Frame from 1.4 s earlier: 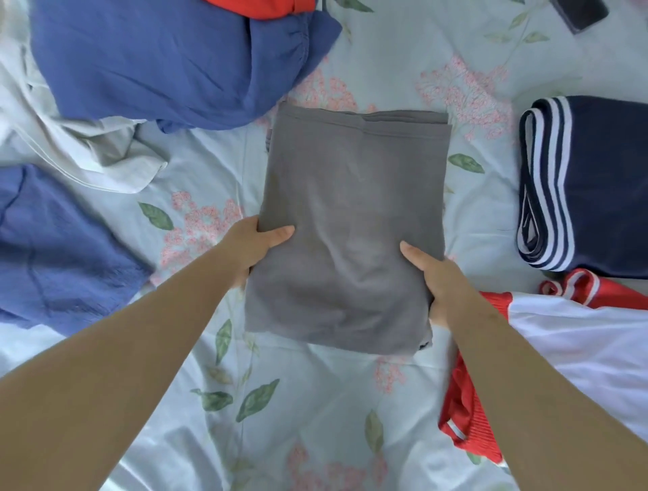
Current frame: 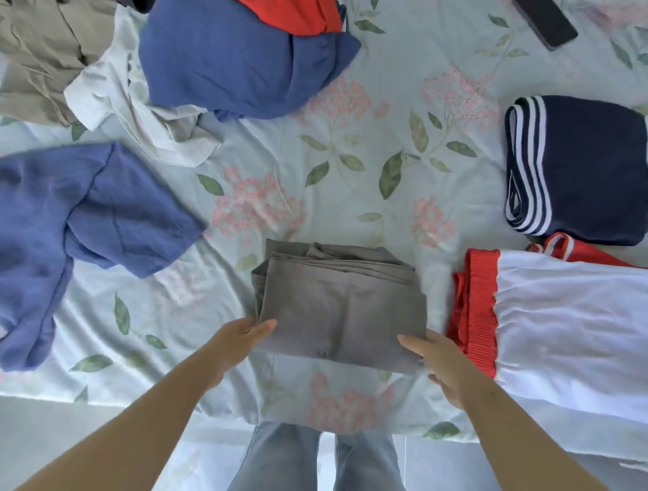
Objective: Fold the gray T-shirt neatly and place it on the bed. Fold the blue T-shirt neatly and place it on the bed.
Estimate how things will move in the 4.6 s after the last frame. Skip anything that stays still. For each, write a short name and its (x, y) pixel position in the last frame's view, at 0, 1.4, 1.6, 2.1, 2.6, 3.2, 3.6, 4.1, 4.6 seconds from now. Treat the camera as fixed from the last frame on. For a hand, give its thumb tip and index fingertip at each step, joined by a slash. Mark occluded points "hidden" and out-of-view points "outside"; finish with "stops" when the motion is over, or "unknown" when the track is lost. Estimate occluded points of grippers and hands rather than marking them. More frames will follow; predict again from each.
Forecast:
gray T-shirt: (341, 309) (431, 278) (537, 303) (601, 344) (593, 345) (545, 305) stops
blue embroidered T-shirt: (71, 223) (71, 223) (71, 223) (71, 223) (71, 223) (71, 223) (77, 242) (97, 232) (229, 156)
left hand: (274, 319)/(274, 328) (372, 235)/(366, 237) (478, 260)/(466, 259) (606, 348)/(591, 307) (530, 341)/(519, 312) (231, 239)/(226, 209) (161, 241)/(160, 235) (63, 101)/(55, 130) unknown
right hand: (395, 336)/(394, 329) (506, 276)/(506, 272) (624, 296)/(616, 292) (621, 353)/outside (572, 340)/(594, 313) (299, 234)/(314, 203) (251, 256)/(263, 228) (189, 191)/(198, 169) outside

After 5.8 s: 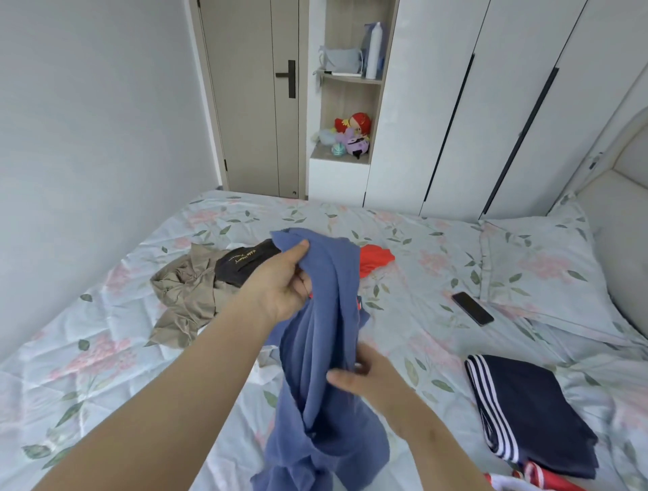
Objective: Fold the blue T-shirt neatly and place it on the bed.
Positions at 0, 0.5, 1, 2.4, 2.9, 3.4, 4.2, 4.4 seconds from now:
blue embroidered T-shirt: (319, 370) (353, 397) (329, 404) (325, 369) (331, 371) (334, 382) (311, 338) (311, 328)
left hand: (309, 242)/(321, 244) (340, 325)/(333, 321) (304, 299)/(297, 297) (294, 290)/(281, 283) (295, 293)/(290, 294) (317, 296)/(311, 307) (242, 203)/(250, 216) (225, 185)/(228, 204)
right hand: (325, 374)/(328, 353) (345, 307)/(337, 309) (364, 351)/(364, 364) (370, 311)/(373, 313) (371, 336)/(385, 343) (341, 327)/(358, 329) (395, 323)/(394, 330) (413, 263)/(401, 262)

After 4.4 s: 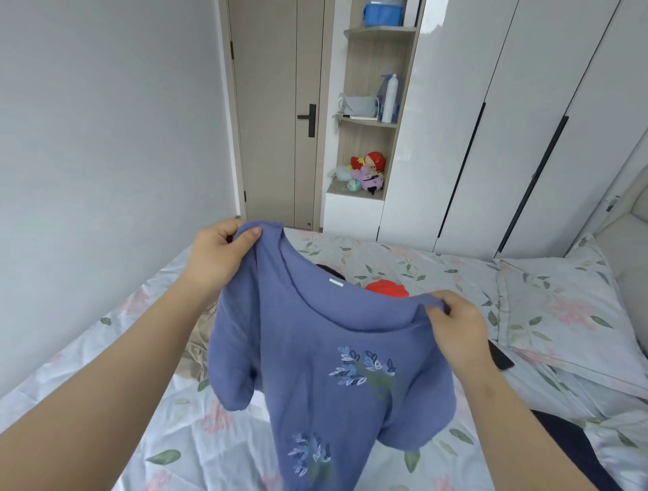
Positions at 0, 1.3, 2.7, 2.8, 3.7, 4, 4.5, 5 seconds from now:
blue embroidered T-shirt: (324, 364) (325, 366) (346, 398) (354, 401) (283, 488) outside (352, 479) (371, 473)
left hand: (257, 226)/(259, 243) (286, 249)/(281, 268) (314, 332)/(328, 336) (322, 328)/(336, 330) (222, 355)/(234, 373) (261, 338)/(265, 356) (326, 377)/(328, 379) (350, 371)/(354, 373)
right hand: (432, 306)/(420, 305) (381, 278)/(385, 280) (379, 302)/(377, 301) (383, 304)/(382, 303) (406, 355)/(395, 340) (426, 354)/(402, 354) (431, 414)/(433, 407) (436, 398)/(437, 390)

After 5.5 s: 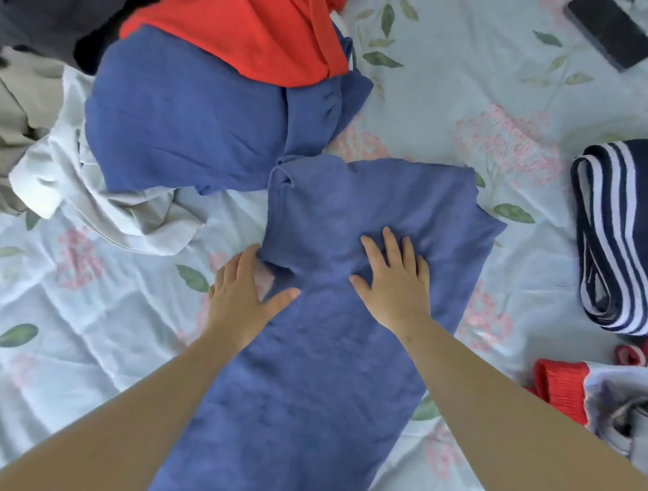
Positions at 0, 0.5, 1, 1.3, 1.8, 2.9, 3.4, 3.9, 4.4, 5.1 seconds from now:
blue embroidered T-shirt: (324, 324) (328, 363) (325, 385) (323, 386) (332, 374) (348, 330) (356, 334) (344, 380) (305, 459) (297, 483)
left hand: (294, 289)/(253, 244) (244, 412)/(241, 411) (233, 487)/(234, 473) outside/(235, 483) outside/(244, 473) (305, 211)/(285, 194) (345, 195)/(326, 181) (344, 247)/(352, 250) (277, 364)/(246, 347) (271, 440)/(247, 410)
right hand: (354, 273)/(366, 234) (351, 441)/(397, 444) outside outside outside (400, 269)/(417, 264) (471, 259)/(500, 255) (465, 288)/(471, 279) (383, 436)/(404, 456) outside

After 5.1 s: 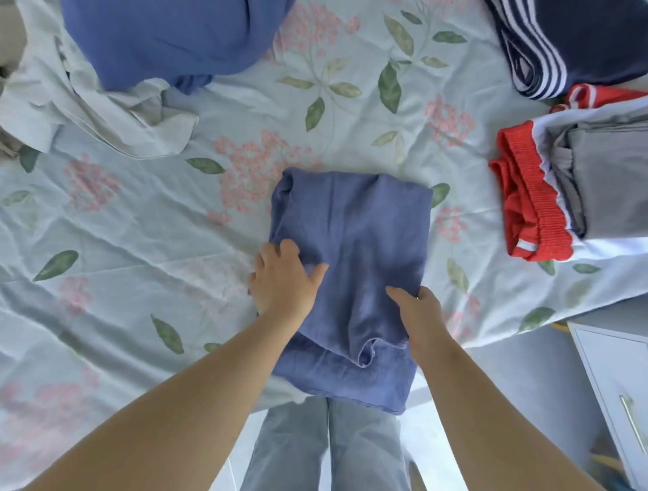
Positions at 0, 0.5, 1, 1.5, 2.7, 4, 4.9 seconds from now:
blue embroidered T-shirt: (349, 283) (343, 285) (341, 292) (342, 308) (340, 279) (342, 279) (480, 223)
left hand: (317, 261)/(289, 250) (284, 270)/(282, 272) (307, 319)/(306, 302) (318, 256)/(260, 230) (270, 266)/(273, 252) (287, 267)/(247, 239) (556, 161)/(521, 134)
right hand: (387, 287)/(394, 290) (393, 312)/(389, 316) (387, 349)/(389, 347) (394, 258)/(431, 247) (397, 270)/(412, 264) (402, 266)/(423, 263) outside

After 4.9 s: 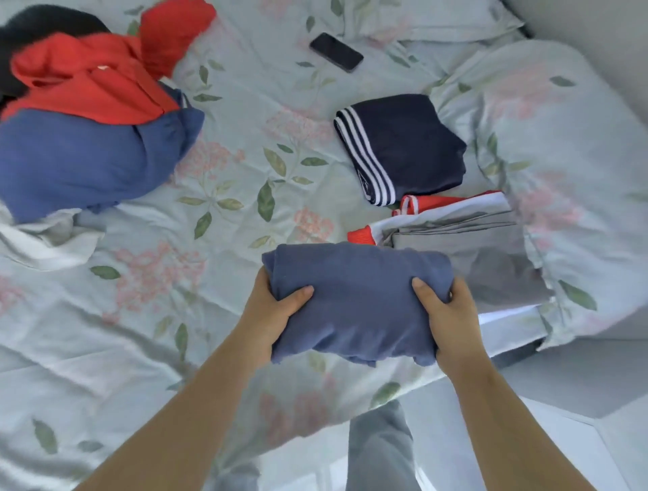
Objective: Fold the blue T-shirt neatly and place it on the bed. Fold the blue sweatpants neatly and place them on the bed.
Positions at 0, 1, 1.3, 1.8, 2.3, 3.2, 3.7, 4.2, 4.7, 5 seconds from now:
blue embroidered T-shirt: (359, 302) (472, 225) hidden hidden hidden hidden hidden hidden hidden hidden
blue sweatpants: (91, 157) (91, 157) (91, 157) (91, 157) (115, 161) (135, 277) (151, 270) (203, 285) (155, 250) (199, 277)
left hand: (314, 283)/(298, 261) (415, 268)/(398, 248) (270, 272)/(257, 237) (95, 244)/(69, 216) (1, 180)/(1, 198) outside outside (11, 185)/(6, 195) outside (62, 193)/(43, 136)
right hand: (413, 278)/(424, 281) (438, 265)/(446, 234) (304, 239)/(309, 210) (155, 231)/(159, 206) (137, 219)/(143, 195) (66, 179)/(92, 190) (184, 217)/(209, 224) (108, 168)/(96, 172) (85, 89)/(108, 119) (59, 65)/(85, 74)

